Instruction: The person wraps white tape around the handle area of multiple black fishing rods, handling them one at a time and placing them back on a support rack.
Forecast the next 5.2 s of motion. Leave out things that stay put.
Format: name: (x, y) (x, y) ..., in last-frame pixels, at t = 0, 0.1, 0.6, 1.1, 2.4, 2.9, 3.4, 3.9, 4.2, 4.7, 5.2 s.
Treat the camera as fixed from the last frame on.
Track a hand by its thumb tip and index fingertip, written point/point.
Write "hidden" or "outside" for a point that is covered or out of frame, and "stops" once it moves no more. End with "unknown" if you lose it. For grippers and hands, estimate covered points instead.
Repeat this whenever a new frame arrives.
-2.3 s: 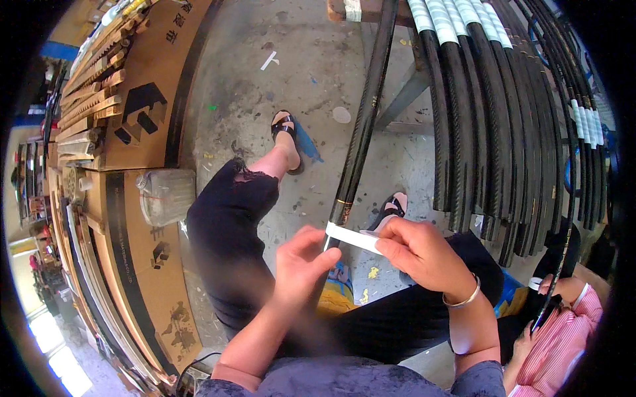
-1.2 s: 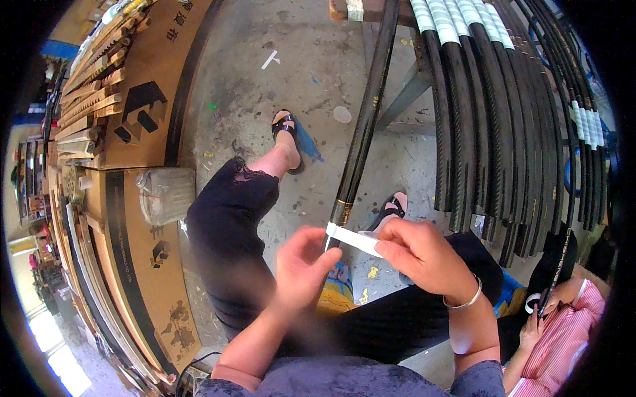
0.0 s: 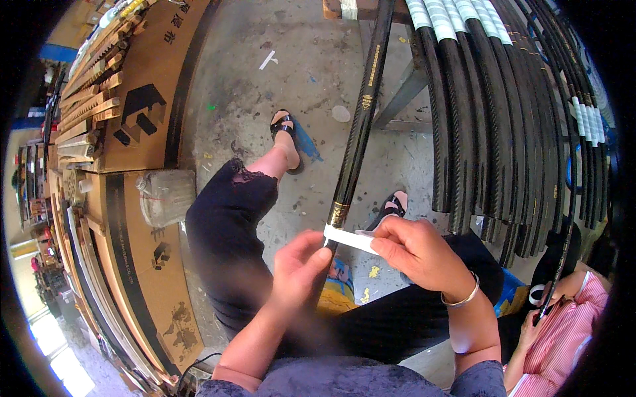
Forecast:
black fishing rod with gold lettering: (360, 131) (359, 131) (360, 130) (364, 124) (364, 135) (371, 138) (368, 144) (368, 142) (368, 144) (362, 146) (363, 146)
roll of white tape: (376, 243) (375, 243) (374, 242) (377, 237) (353, 228) (350, 228) (347, 231) (349, 228) (349, 230) (347, 228) (345, 235)
left hand: (330, 249)/(334, 243) (328, 250)/(333, 241) (324, 249)/(334, 239) (327, 247)/(327, 230) (349, 253)/(346, 242) (356, 258)/(351, 243) (351, 261)/(350, 246) (351, 258)/(348, 247) (351, 261)/(347, 247) (356, 264)/(352, 248) (357, 269)/(354, 249)
right hand: (373, 245)/(382, 246) (373, 244)/(382, 247) (371, 243)/(381, 245) (353, 240)/(377, 238) (349, 216)/(359, 230) (350, 226)/(348, 226) (349, 229)/(350, 226) (350, 228)/(351, 225) (350, 231)/(350, 228) (347, 233)/(349, 225) (348, 234)/(348, 231)

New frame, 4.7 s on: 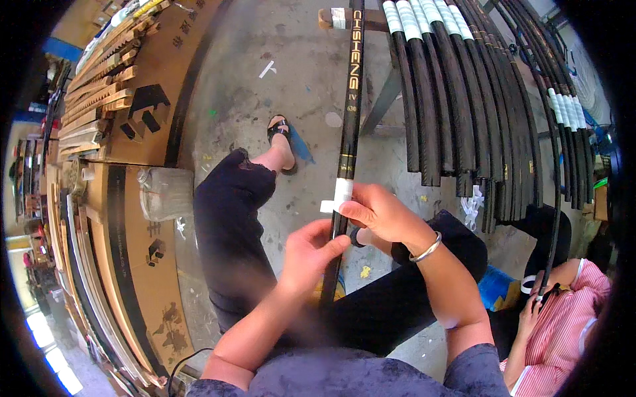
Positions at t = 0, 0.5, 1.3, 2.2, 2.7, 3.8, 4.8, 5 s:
black fishing rod with gold lettering: (350, 134) (350, 133) (355, 135) (355, 132) (351, 126) (347, 130) (344, 136) (337, 136)
roll of white tape: (338, 207) (336, 213) (339, 218) (339, 220) (339, 216) (356, 221) (347, 221) (346, 221)
left hand: (346, 240)/(343, 228) (348, 242)/(345, 226) (343, 245)/(341, 232) (345, 250)/(341, 234) (347, 250)/(343, 234) (334, 230)/(320, 196) (348, 245)/(339, 216) (348, 233)/(333, 214)
right hand: (338, 208)/(340, 208) (339, 209)/(339, 211) (340, 215)/(349, 218) (340, 215)/(344, 218) (338, 216)/(345, 217) (346, 231)/(361, 224) (319, 227)/(343, 223) (327, 221)/(349, 229)

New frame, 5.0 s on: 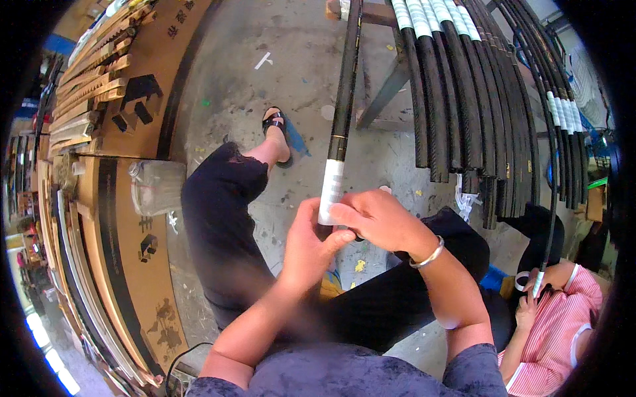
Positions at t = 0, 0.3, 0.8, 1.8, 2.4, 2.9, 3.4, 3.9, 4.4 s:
black fishing rod with gold lettering: (341, 127) (335, 125) (303, 71) outside outside outside outside (456, 7) (456, 7)
black fishing rod with gold lettering: hidden hidden hidden hidden hidden (462, 61) (464, 61) (481, 69) (477, 62)
roll of white tape: (348, 214) (346, 215) (345, 206) hidden hidden (414, 205) (442, 194) (476, 177) (490, 176)
left hand: (351, 226)/(335, 207) (333, 217)/(330, 211) (280, 215)/(302, 163) (472, 15)/(445, 6) (465, 11)/outside outside (472, 19)/outside (484, 35)/(465, 9) (518, 93)/(500, 67)
right hand: (330, 213)/(351, 222) (345, 221)/(341, 211) (349, 207)/(354, 209) (367, 194)/(380, 197) (360, 192)/(368, 187) (420, 187)/(405, 192) (476, 192)/(463, 174) (506, 189)/(493, 165) (513, 189)/(507, 183)

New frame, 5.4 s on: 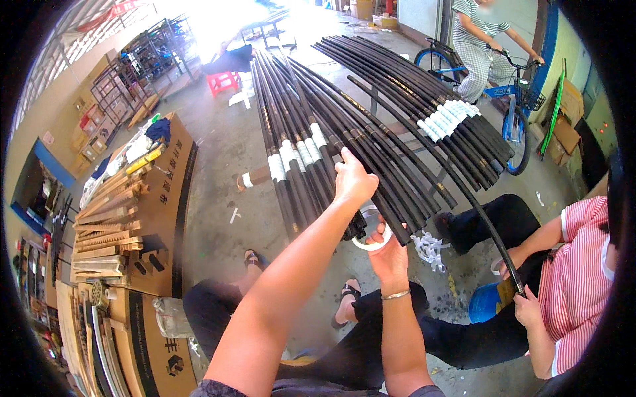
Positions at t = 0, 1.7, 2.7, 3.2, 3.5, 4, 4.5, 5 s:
black fishing rod with gold lettering: (340, 156) (325, 140) (261, 214) (267, 232) (265, 247) (254, 251) stops
roll of white tape: (372, 231) (384, 230) (374, 261) (362, 304) (299, 298) (284, 293) (288, 305) (286, 311)
left hand: (369, 174)/(343, 152) (346, 181)/(339, 158) (285, 304)/(268, 278) (293, 323)/(272, 299) (291, 323)/(264, 297) (290, 316)/(276, 292) (285, 321)/(279, 309) (279, 327)/(273, 324)
right hand: (401, 223)/(382, 215) (401, 221)/(378, 219) (396, 248)/(383, 252) (373, 301)/(369, 292) (309, 313)/(301, 288) (292, 316)/(286, 294) (289, 327)/(287, 309) (286, 334)/(279, 314)

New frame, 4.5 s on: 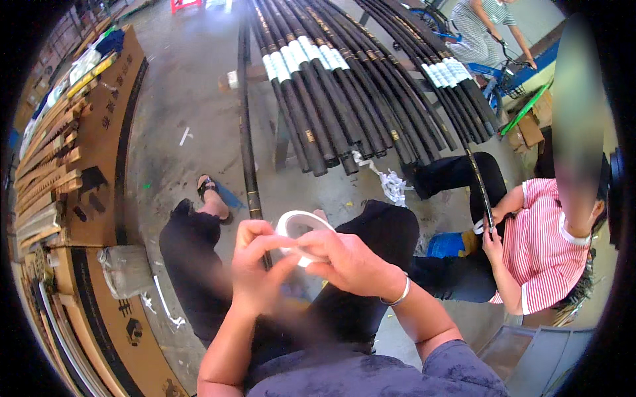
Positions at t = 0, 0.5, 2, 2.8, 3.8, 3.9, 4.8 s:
black fishing rod with gold lettering: (248, 164) (248, 164) (254, 144) (259, 188) (259, 178) stops
roll of white tape: (304, 236) (303, 246) (312, 262) (290, 218) (280, 218) stops
left hand: (299, 259)/(290, 243) (295, 269)/(287, 265) (270, 236)/(252, 212) (277, 244)/(251, 215) (278, 245)/(265, 215) stops
right hand: (307, 268)/(306, 242) (304, 278)/(297, 251) (322, 273)/(317, 267) (282, 213)/(281, 220) (271, 214)/(278, 221) stops

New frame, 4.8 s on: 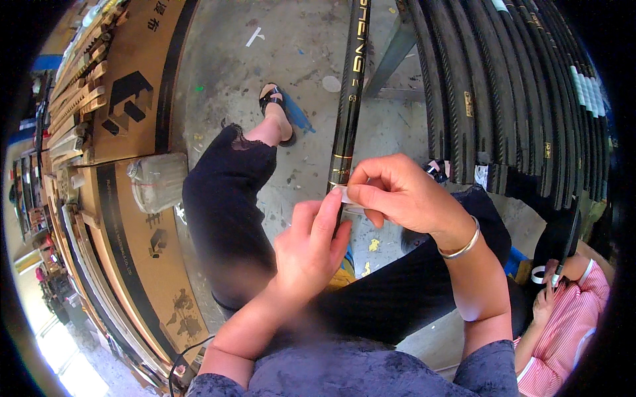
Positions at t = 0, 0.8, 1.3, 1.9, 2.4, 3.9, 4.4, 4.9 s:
black fishing rod with gold lettering: (347, 129) (346, 128) (346, 128) (347, 127) (349, 124) (348, 112) stops
roll of white tape: (360, 205) (360, 205) (363, 198) (359, 197) hidden (388, 207) (380, 206) (376, 205)
left hand: (345, 224)/(340, 187) (344, 225)/(338, 187) (339, 225)/(333, 188) (338, 226)/(329, 188) (341, 227)/(324, 182) (340, 224)/(323, 180) (334, 227)/(320, 184) (334, 230)/(315, 203)
right hand: (349, 192)/(355, 203) (350, 193)/(355, 203) (352, 194)/(358, 200) (344, 190)/(346, 194) (344, 192)/(348, 195) (395, 208)/(394, 214) (389, 205)/(390, 217) (384, 206)/(386, 215)

